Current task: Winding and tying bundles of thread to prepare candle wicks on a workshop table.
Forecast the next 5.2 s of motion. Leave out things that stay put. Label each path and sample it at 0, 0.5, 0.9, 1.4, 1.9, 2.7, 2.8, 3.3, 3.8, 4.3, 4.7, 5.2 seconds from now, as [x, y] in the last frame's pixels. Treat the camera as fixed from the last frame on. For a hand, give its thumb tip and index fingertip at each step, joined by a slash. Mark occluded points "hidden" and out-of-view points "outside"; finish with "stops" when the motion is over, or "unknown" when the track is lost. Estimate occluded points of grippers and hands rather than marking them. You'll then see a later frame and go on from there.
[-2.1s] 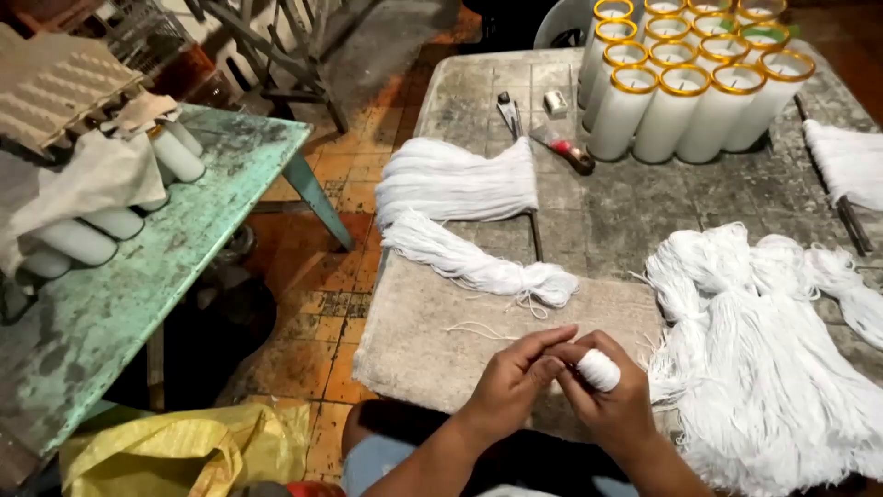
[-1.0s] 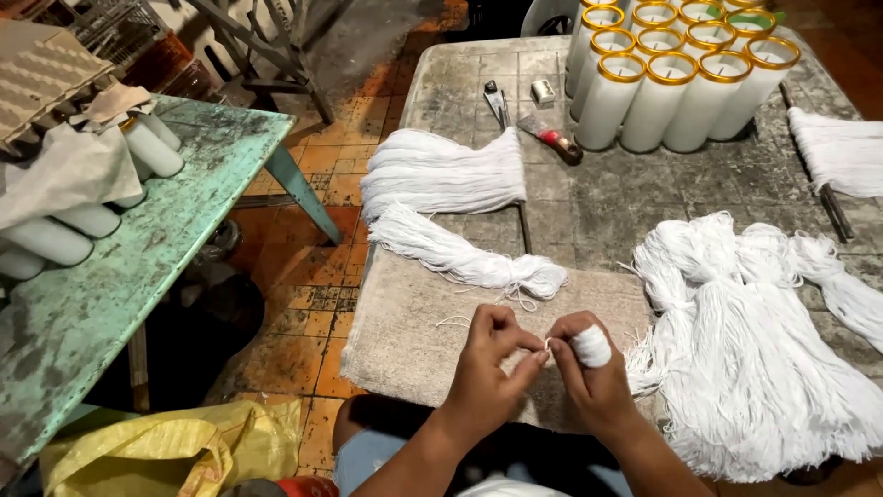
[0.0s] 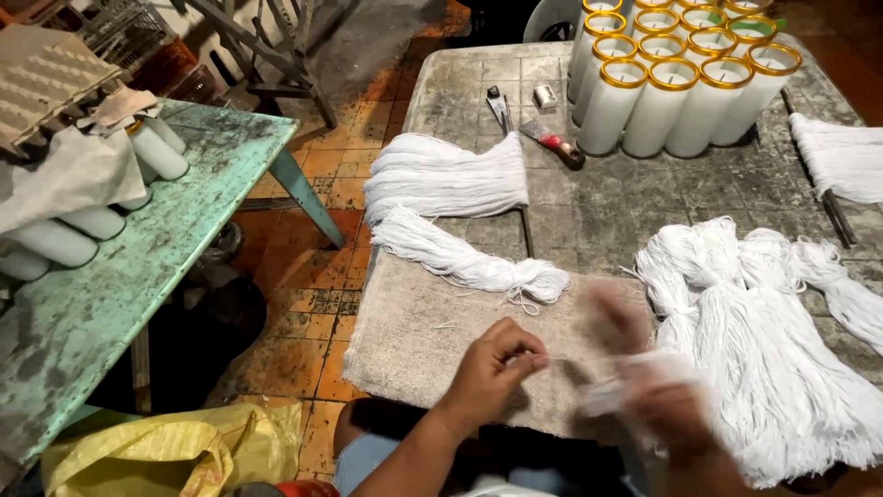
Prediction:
looped hank of white wick threads: [637, 380] [663, 352] [622, 343] [627, 355] [643, 383] [645, 387] [646, 388] [700, 391] [675, 353] [615, 368] [611, 365] [561, 409]
single white wick strand: hidden [518, 292] [478, 288] [494, 291] [538, 318] [551, 335] [553, 335] [575, 318] [513, 345] [466, 338] [459, 339] [459, 340]
left hand: [539, 353]/[539, 356] [513, 303]/[505, 297] [428, 303]/[427, 295] [454, 294]/[456, 292] [393, 299]/[396, 283] [454, 314]/[454, 310] [458, 313]/[455, 312] [459, 312]/[458, 312] [411, 317]/[426, 296] [559, 359]/[560, 349] [550, 359]/[546, 357] [563, 379]/[565, 373]
right hand: [644, 388]/[619, 306] [554, 307]/[551, 264] [531, 308]/[529, 264] [530, 319]/[525, 299] [672, 339]/[669, 341] [675, 334]/[672, 334] [677, 334]/[670, 336] [759, 332]/[756, 329] [619, 351]/[621, 342] [564, 359]/[563, 353] [562, 358]/[561, 356] [553, 361]/[534, 365]

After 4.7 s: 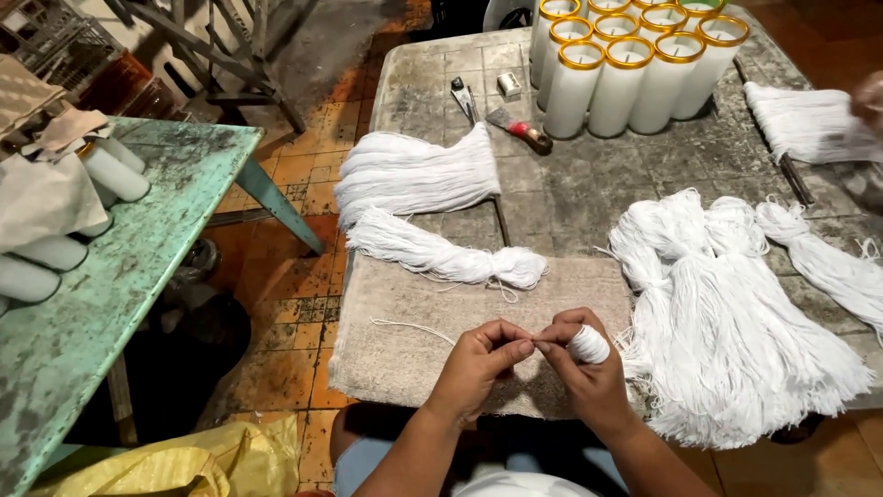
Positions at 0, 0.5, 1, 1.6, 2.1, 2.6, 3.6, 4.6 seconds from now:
looped hank of white wick threads: [589, 345] [546, 393] [580, 351] [587, 344] [558, 377] [661, 308] [546, 283] [537, 275]
single white wick strand: [439, 335] [439, 337] [426, 359] [432, 370] [432, 371] hidden hidden hidden
left hand: [531, 346]/[526, 344] [544, 364]/[545, 358] [524, 348]/[523, 336] [530, 346]/[527, 348] [537, 345]/[537, 346] [471, 284]/[473, 281] [479, 290]/[479, 272] [493, 288]/[492, 291]
right hand: [542, 343]/[540, 342] [535, 347]/[516, 353] [542, 346]/[537, 346] [544, 341]/[542, 346] [531, 402]/[535, 304] [600, 265]/[585, 250] [516, 303]/[514, 295] [502, 299]/[499, 285]

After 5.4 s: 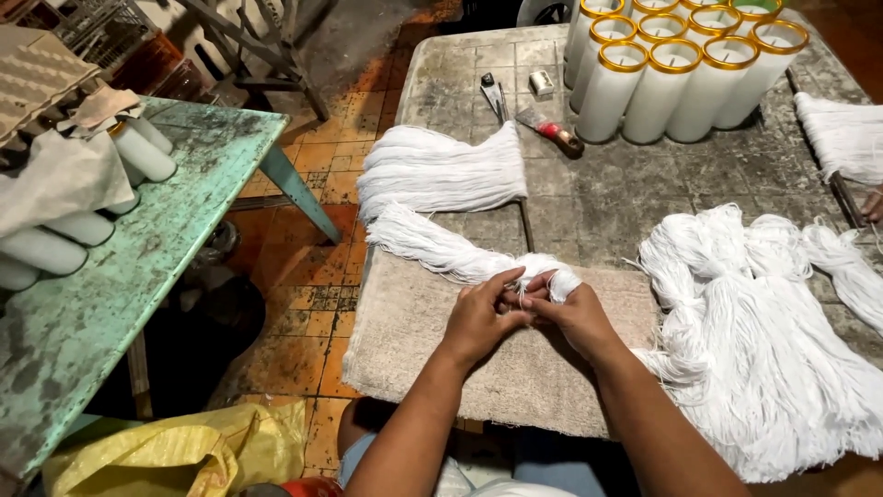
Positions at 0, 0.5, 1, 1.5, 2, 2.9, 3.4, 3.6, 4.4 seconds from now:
looped hank of white wick threads: [564, 286] [577, 282] [753, 330] [618, 351] [633, 393] [646, 400] [648, 397] [668, 387] [638, 390]
single white wick strand: [521, 300] [530, 297] [654, 272] [593, 367] [522, 330] [525, 342] [529, 324] [533, 327] [461, 339]
left hand: [528, 321]/[522, 270] [510, 289]/[509, 265] [519, 294]/[511, 257] [597, 363]/[599, 299] [419, 319]/[412, 328] [407, 313]/[407, 312] [405, 328]/[403, 326] [408, 330]/[403, 327] [565, 360]/[564, 350]
right hand: [515, 306]/[520, 291] [543, 293]/[542, 285] [786, 279]/[798, 257] [577, 369]/[574, 364] [632, 341]/[628, 337] [664, 329]/[661, 321] [684, 329]/[679, 314] [686, 328]/[701, 306] [582, 362]/[595, 337]

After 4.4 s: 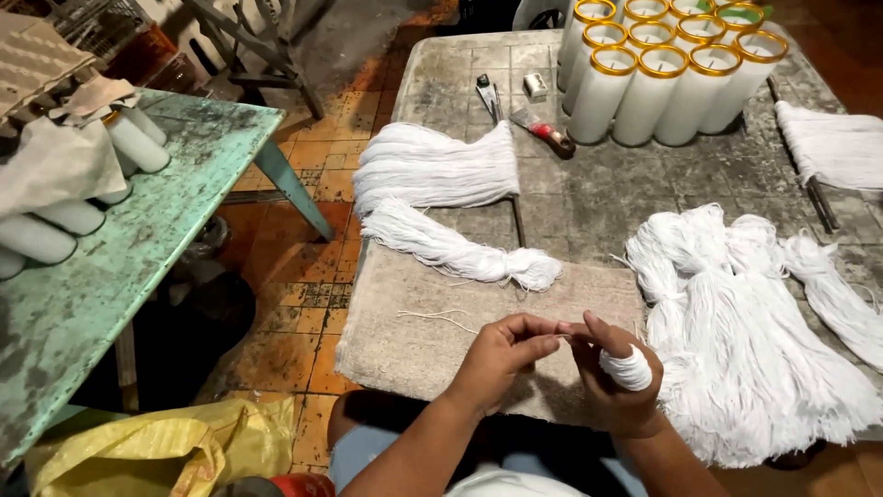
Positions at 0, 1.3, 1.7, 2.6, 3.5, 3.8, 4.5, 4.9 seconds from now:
looped hank of white wick threads: [626, 369] [601, 341] [602, 338] [731, 329] [783, 314] [643, 320] [626, 375] [626, 378]
single white wick strand: [458, 322] [439, 334] [441, 334] hidden hidden hidden hidden hidden
single white wick strand: hidden hidden hidden hidden hidden [585, 319] [510, 327] [511, 337]
left hand: [558, 343]/[557, 334] [542, 343]/[538, 335] [543, 336]/[540, 337] [485, 290]/[490, 286] [503, 285]/[514, 248] [578, 325]/[587, 331] [416, 299]/[415, 292] [403, 305]/[403, 305]
right hand: [574, 344]/[587, 318] [558, 335]/[556, 335] [555, 337]/[555, 336] [848, 302]/[844, 284] [799, 281]/[787, 288] [595, 326]/[587, 318] [638, 336]/[637, 344] [633, 338]/[631, 348]

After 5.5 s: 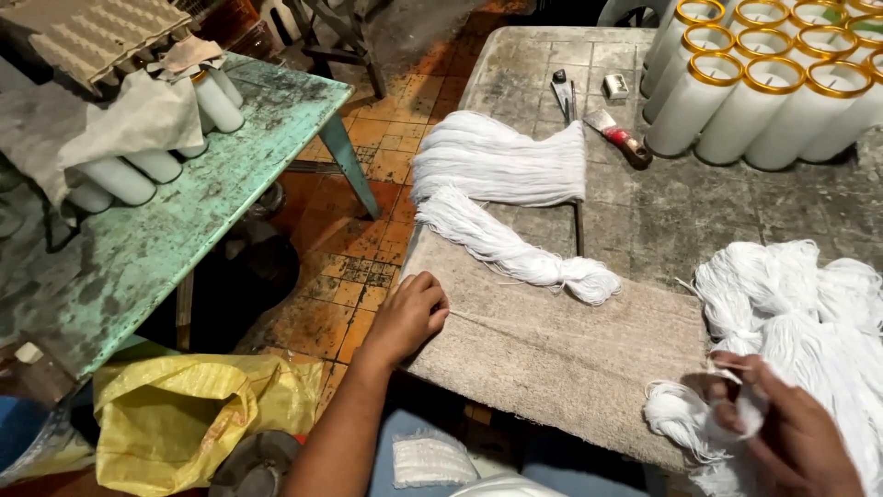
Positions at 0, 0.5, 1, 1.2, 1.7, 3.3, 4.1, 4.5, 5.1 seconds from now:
looped hank of white wick threads: [687, 418] [659, 390] [650, 380] [597, 401] [641, 373] [665, 285] [642, 287] [827, 379] [659, 390]
single white wick strand: [566, 335] [547, 363] [490, 342] [485, 340] [481, 337] hidden hidden hidden hidden
single white wick strand: hidden hidden hidden hidden hidden hidden hidden [724, 304] [597, 338]
left hand: [446, 311]/[441, 311] [532, 326]/[542, 304] [586, 367]/[578, 366] [598, 390]/[598, 387] [581, 356]/[585, 346] [553, 278]/[567, 247] [540, 289]/[564, 260] [529, 295]/[567, 260] [532, 323]/[535, 332]
right hand: [755, 365]/[716, 364] [614, 382]/[613, 381] [595, 365]/[599, 373] [584, 371]/[563, 376] [597, 363]/[594, 360] [621, 289]/[624, 280] [606, 290]/[600, 293] outside [680, 345]/[678, 346]

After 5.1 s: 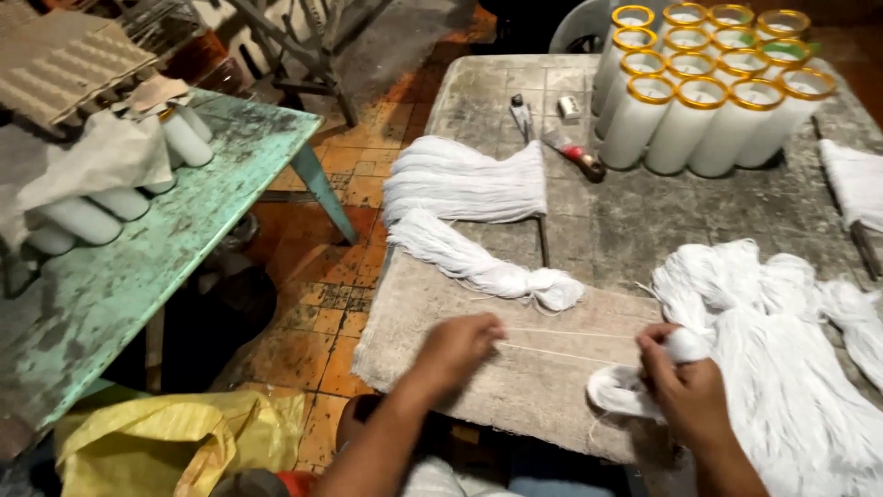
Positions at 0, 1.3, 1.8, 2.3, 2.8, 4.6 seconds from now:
looped hank of white wick threads: [628, 389] [633, 390] [653, 389] [621, 389] [560, 407] [725, 324]
single white wick strand: [566, 344] [529, 347] [555, 331] [483, 338] [473, 337] [646, 351]
left hand: [502, 333]/[507, 342] [428, 334]/[424, 331] [426, 335]/[422, 332] [562, 368]/[569, 341] [567, 384]/[568, 379] [529, 318]/[530, 305]
right hand: [643, 344]/[641, 346] [657, 346]/[657, 352] [702, 331]/[735, 324] [562, 369]/[614, 330] [544, 372]/[529, 370] [684, 318]/[682, 302]

